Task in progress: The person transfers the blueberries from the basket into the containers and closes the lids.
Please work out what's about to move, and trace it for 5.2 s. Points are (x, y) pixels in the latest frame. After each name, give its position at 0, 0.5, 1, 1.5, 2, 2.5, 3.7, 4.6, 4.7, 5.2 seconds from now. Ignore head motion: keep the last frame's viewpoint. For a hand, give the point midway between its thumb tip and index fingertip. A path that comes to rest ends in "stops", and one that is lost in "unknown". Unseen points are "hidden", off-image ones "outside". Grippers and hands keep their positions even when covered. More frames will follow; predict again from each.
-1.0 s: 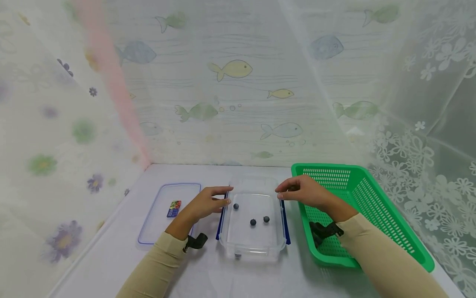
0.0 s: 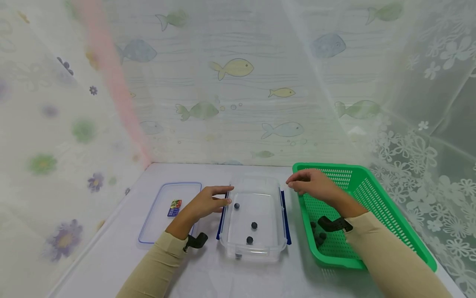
blueberry: hidden hidden hidden hidden hidden hidden (318, 213) (308, 201) (304, 200) (291, 198)
right hand: (286, 185) (294, 187) (309, 197) (323, 226) (317, 233) (312, 227) (316, 215) (307, 202) (304, 202) (292, 199)

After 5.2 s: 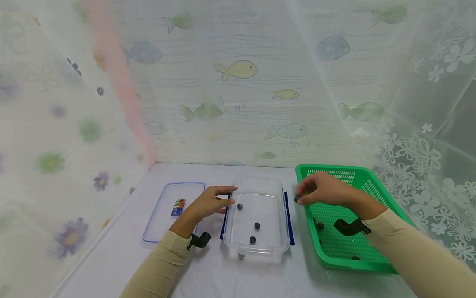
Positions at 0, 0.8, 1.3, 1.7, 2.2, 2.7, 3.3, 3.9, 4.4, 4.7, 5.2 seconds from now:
blueberry: (296, 199) (282, 200) (280, 202) (278, 202) (277, 257) stops
right hand: (296, 200) (280, 201) (278, 202) (277, 203) (277, 203) (284, 202) (298, 203) (312, 207) (316, 213) (319, 217) (318, 223)

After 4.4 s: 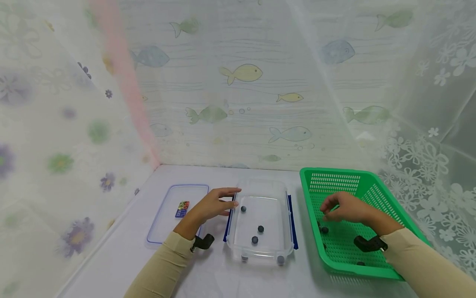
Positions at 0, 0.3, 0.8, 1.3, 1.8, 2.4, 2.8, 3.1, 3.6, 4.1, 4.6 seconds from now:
blueberry: (324, 230) (324, 230) (324, 229) (325, 226) (323, 217) (317, 201) (300, 193) (289, 192) stops
right hand: (320, 216) (322, 221) (322, 226) (322, 223) (320, 213) (315, 197) (299, 190) (289, 190) stops

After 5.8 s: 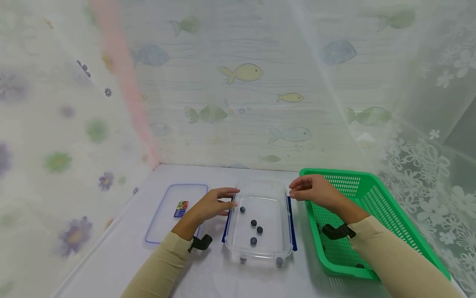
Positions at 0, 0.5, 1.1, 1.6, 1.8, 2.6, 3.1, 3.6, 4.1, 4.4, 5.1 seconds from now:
blueberry: hidden (319, 226) (319, 226) (319, 226) (319, 226) (320, 226) (319, 223) (319, 214) (318, 208) (316, 206) (298, 204)
right hand: (288, 192) (300, 194) (314, 209) (316, 219) (315, 223) (315, 228) (316, 225) (316, 217) (316, 211) (313, 209) (297, 207)

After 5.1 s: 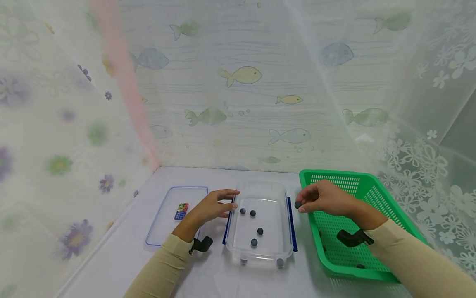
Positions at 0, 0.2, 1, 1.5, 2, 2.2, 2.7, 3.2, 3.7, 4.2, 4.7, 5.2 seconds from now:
blueberry: (297, 204) (293, 205) (283, 206) (282, 206) (281, 207) (275, 222) stops
right hand: (296, 208) (292, 208) (281, 208) (280, 209) (280, 211) (280, 211) (283, 210) (294, 210) (309, 212) (318, 218) (318, 226) (316, 230)

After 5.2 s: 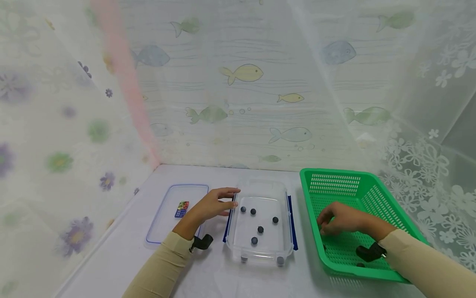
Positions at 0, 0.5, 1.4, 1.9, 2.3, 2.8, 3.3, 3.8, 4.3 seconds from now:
blueberry: (321, 232) (321, 232) (318, 219) (317, 207) (314, 203) (304, 202) (294, 201) (286, 202) (276, 198)
right hand: (316, 229) (317, 234) (315, 219) (315, 209) (312, 205) (302, 203) (293, 202) (285, 203) (274, 201)

